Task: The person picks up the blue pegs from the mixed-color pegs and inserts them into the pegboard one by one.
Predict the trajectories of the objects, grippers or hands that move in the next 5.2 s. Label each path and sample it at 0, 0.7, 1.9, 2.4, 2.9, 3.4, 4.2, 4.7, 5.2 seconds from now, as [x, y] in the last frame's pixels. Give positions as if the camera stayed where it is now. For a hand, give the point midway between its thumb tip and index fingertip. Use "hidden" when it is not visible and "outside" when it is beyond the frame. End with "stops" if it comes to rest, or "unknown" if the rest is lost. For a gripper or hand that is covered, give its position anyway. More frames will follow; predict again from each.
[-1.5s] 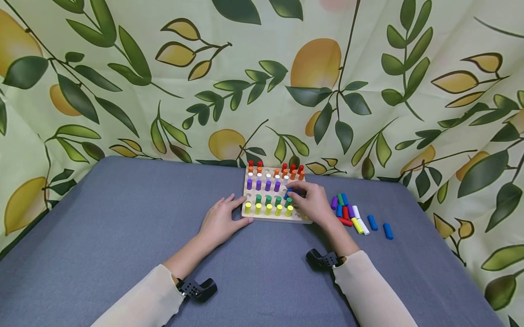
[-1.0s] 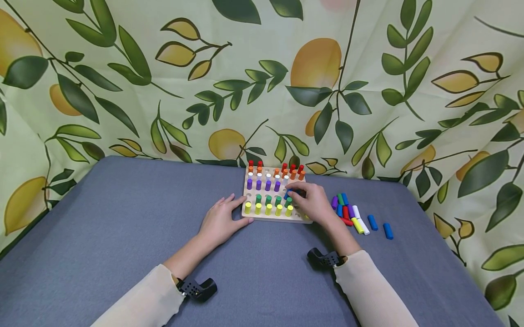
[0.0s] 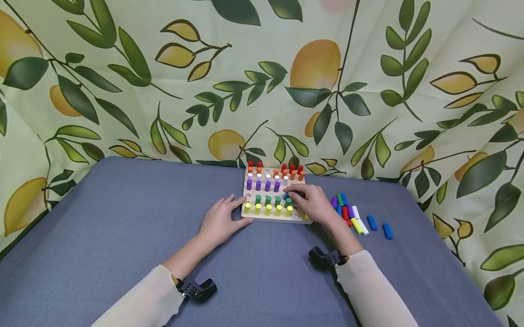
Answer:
blue peg: [345, 199] [345, 199] [345, 199] [345, 199] [343, 197] [344, 195] [346, 192] [345, 187] [338, 175]
right hand: [288, 194] [300, 185] [346, 181] [349, 189] [348, 195] [349, 194] [349, 192] [347, 187] [339, 173]

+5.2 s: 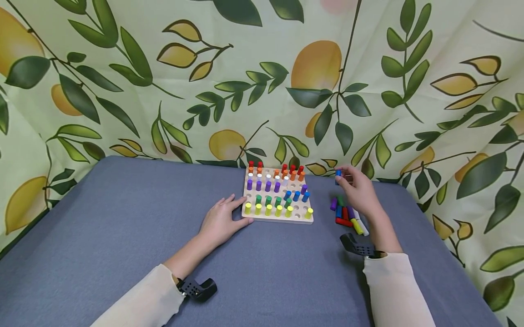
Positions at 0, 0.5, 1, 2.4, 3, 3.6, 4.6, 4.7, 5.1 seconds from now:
blue peg: [338, 175] [319, 174] [291, 179] [277, 190] stops
right hand: [339, 173] [319, 171] [293, 178] [278, 189] [277, 192] [277, 195] [297, 177] [301, 178] [344, 190]

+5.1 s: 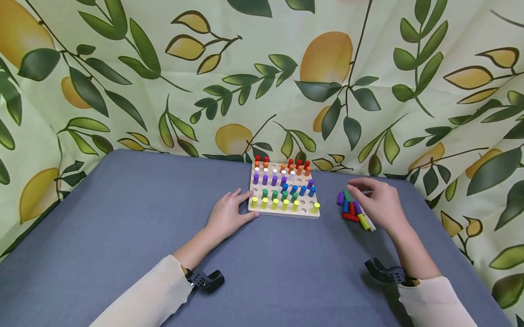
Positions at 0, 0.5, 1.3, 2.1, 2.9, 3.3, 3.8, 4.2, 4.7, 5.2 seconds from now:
blue peg: hidden hidden [394, 228] hidden [397, 227] [380, 216] [339, 190] [309, 176] [289, 161] [282, 169]
right hand: [352, 186] [384, 206] [401, 217] [400, 221] [403, 216] [386, 205] [343, 181] [313, 166] [295, 153] [286, 162]

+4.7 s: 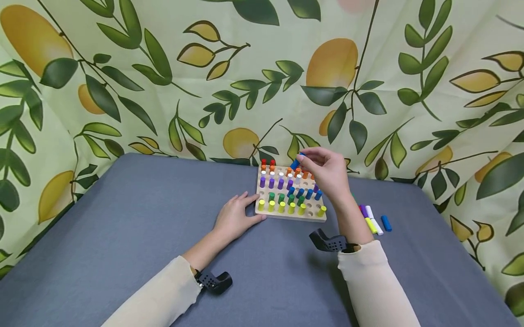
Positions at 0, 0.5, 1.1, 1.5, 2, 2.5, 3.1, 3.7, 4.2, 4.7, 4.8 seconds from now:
blue peg: [296, 163] [289, 171] [283, 183] [283, 186] [282, 190] stops
right hand: [302, 156] [293, 165] [289, 177] [287, 181] [285, 184] [283, 187] [282, 190] [282, 190] [290, 181] [314, 174] [320, 174]

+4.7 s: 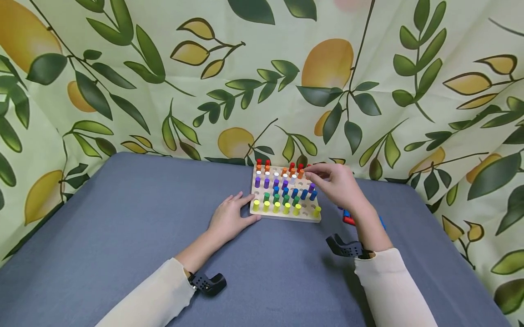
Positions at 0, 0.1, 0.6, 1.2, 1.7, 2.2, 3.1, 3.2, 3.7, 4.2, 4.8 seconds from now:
blue peg: [380, 223] [380, 223] [380, 223] [380, 223] [380, 223] [379, 224] [380, 214] [381, 213] [379, 204] [353, 190] [308, 173]
right hand: [309, 175] [315, 175] [353, 179] [374, 198] [376, 211] [380, 217] [382, 215] [382, 214] [379, 206] [353, 190] [309, 171]

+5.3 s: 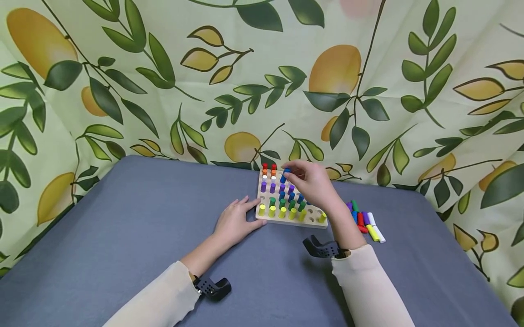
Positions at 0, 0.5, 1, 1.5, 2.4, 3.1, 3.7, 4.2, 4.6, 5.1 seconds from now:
blue peg: [285, 175] [271, 177] [273, 185] [273, 190] stops
right hand: [285, 172] [271, 175] [273, 183] [274, 189] [272, 195] [279, 190] [305, 177] [326, 187] [346, 199] [354, 206]

